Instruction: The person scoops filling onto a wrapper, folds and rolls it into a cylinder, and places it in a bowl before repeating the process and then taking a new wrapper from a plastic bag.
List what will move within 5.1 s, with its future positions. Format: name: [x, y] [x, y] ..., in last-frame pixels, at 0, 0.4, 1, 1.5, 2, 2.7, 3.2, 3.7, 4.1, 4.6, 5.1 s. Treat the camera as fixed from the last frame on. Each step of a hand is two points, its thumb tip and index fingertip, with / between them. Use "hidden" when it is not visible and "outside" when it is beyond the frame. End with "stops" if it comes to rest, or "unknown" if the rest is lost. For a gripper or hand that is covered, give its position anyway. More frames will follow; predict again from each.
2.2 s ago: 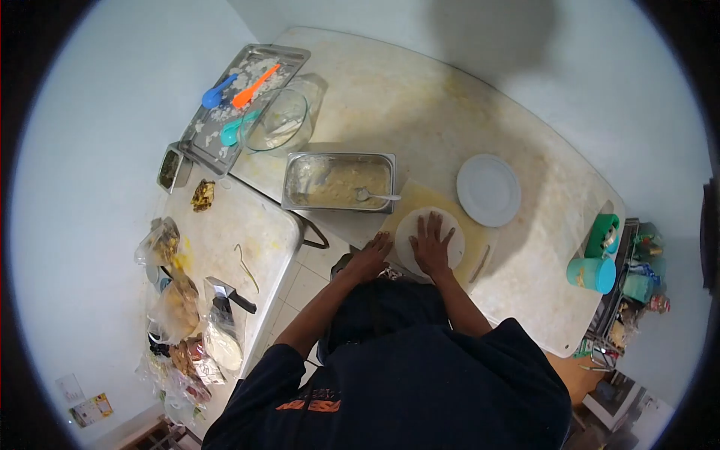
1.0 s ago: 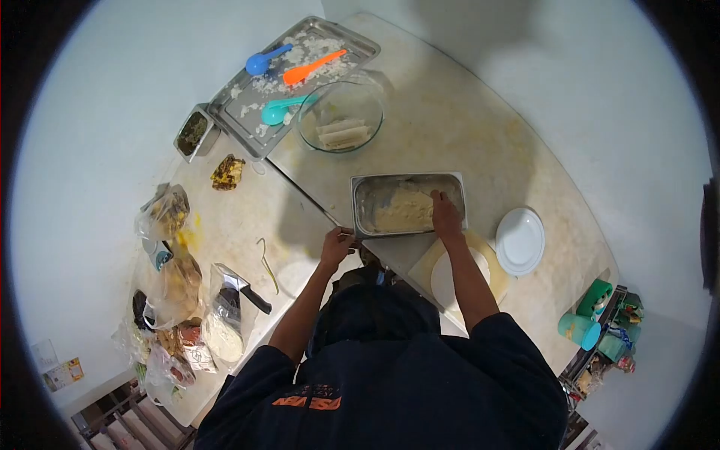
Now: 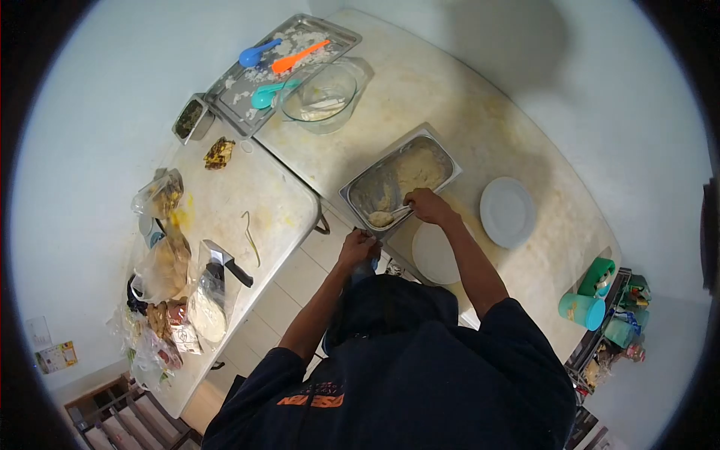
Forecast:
metal spoon: [393, 213] [409, 198] [411, 198] [463, 234] [454, 251] [454, 252] [467, 253] [462, 257] [466, 263] [464, 250] [409, 176]
left hand: [374, 237]/[373, 237] [400, 258]/[398, 257] [414, 259]/[419, 241] [406, 261]/[416, 241] [417, 253]/[425, 232] [415, 254]/[425, 228] [415, 255]/[425, 228] [413, 257]/[424, 228] [414, 258]/[424, 227] [411, 259]/[418, 234] [386, 251]/[385, 254]
right hand: [413, 207]/[407, 205] [434, 201]/[429, 199] [431, 208]/[427, 202] [479, 247]/[477, 242] [472, 275]/[468, 261] [471, 274]/[468, 261] [479, 278]/[479, 266] [477, 280]/[477, 270] [480, 287]/[481, 278] [473, 267]/[473, 263] [424, 189]/[421, 182]

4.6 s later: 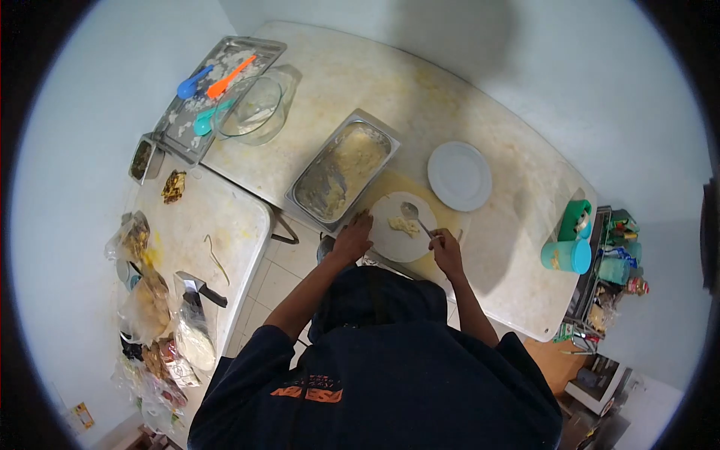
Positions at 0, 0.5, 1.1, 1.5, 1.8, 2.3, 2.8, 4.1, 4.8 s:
metal spoon: [419, 222] [348, 163] [341, 189] [334, 194] [344, 185] [348, 193] [346, 206] [432, 235] [426, 224]
left hand: [369, 244]/[370, 217] [339, 241]/[341, 244] [323, 227]/[322, 226] [324, 227]/[323, 225] [324, 227]/[323, 226] [325, 227]/[324, 227] [325, 226]/[324, 227] [373, 239]/[378, 216] [366, 249]/[369, 228]
right hand: [433, 237]/[432, 233] [364, 171]/[361, 166] [354, 180]/[348, 175] [350, 182]/[340, 178] [357, 177]/[349, 173] [366, 185]/[362, 183] [362, 196]/[354, 196] [452, 253]/[449, 243] [441, 234]/[438, 229]

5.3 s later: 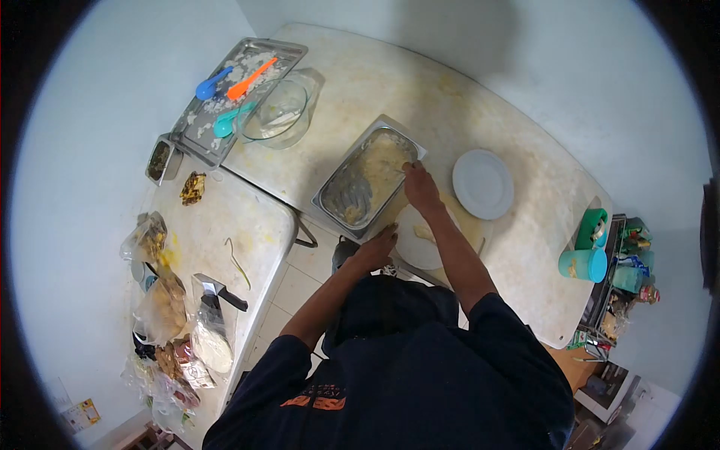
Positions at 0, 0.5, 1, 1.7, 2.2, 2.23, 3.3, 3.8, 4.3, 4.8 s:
left hand: [387, 259]/[393, 236] [385, 257]/[393, 237] [402, 230]/[400, 213] [402, 232]/[399, 224] [410, 241]/[414, 226] [409, 241]/[414, 228] [406, 260]/[412, 247] [440, 270]/[439, 261] [442, 261]/[440, 260] [428, 256]/[426, 249]
right hand: [408, 180]/[409, 170] [420, 164]/[425, 157] [461, 228]/[462, 220] [425, 203]/[410, 198] [426, 217]/[422, 218] [427, 218]/[424, 220] [438, 224]/[424, 211] [463, 231]/[467, 230] [456, 232]/[461, 228] [451, 216]/[453, 214]

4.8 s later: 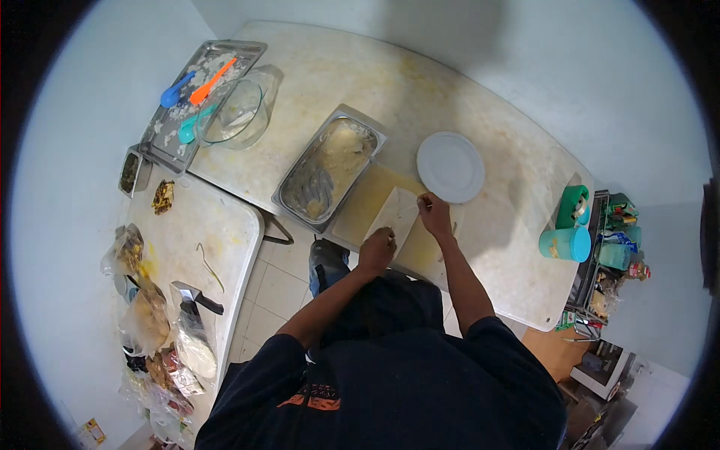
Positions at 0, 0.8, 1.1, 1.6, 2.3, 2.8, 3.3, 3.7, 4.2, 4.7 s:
left hand: [394, 245]/[392, 239] [388, 198]/[393, 186] [393, 191]/[398, 183] [389, 195]/[390, 195] [390, 196]/[389, 197] [386, 204]/[385, 204] [384, 208]/[383, 208] [384, 208]/[385, 206] [378, 216]/[377, 215] [380, 213]/[381, 212]
right hand: [417, 203]/[419, 200] [420, 209]/[424, 200] [418, 210]/[422, 204] [423, 217]/[423, 211] [420, 213]/[421, 207] [417, 221]/[416, 216] [414, 225]/[414, 219] [415, 224]/[413, 219] [410, 235]/[411, 229] [408, 231]/[410, 226]

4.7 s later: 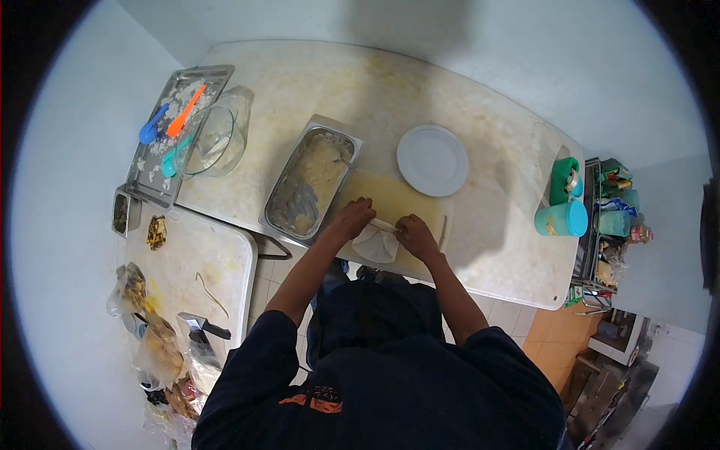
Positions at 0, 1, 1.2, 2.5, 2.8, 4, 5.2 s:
left hand: [367, 218]/[368, 217] [365, 230]/[365, 228] [364, 230]/[364, 229] [361, 252]/[358, 249] [364, 248]/[365, 240] [352, 239]/[353, 235] [368, 244]/[374, 233]
right hand: [398, 232]/[400, 226] [398, 239]/[397, 236] [397, 241]/[397, 237] [393, 257]/[390, 251] [383, 255]/[382, 245] [398, 246]/[398, 237] [381, 245]/[383, 230]

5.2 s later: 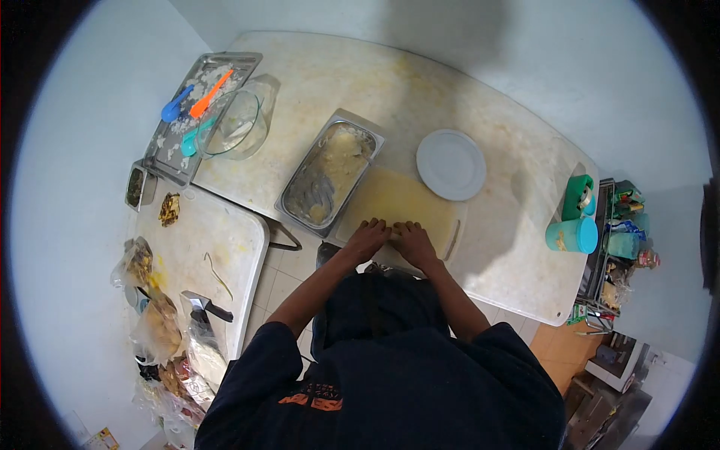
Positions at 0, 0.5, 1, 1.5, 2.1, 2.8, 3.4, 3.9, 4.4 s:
round white pastry wrapper: [390, 233] [394, 237] [331, 194] [228, 130] [241, 130] stops
left hand: [381, 241]/[387, 230] [381, 245]/[380, 235] [316, 207]/[320, 204] [215, 139]/[220, 138] [225, 138]/[226, 136] [213, 129]/[207, 121] [261, 215]/[258, 209] [278, 252]/[272, 245] [221, 303]/[217, 298]
right hand: [393, 242]/[396, 228] [399, 244]/[400, 233] [346, 182]/[346, 177] [239, 116]/[239, 115] [250, 123]/[251, 118] [248, 98]/[248, 94] [377, 194]/[377, 189] [368, 234]/[367, 228] [271, 267]/[271, 263]

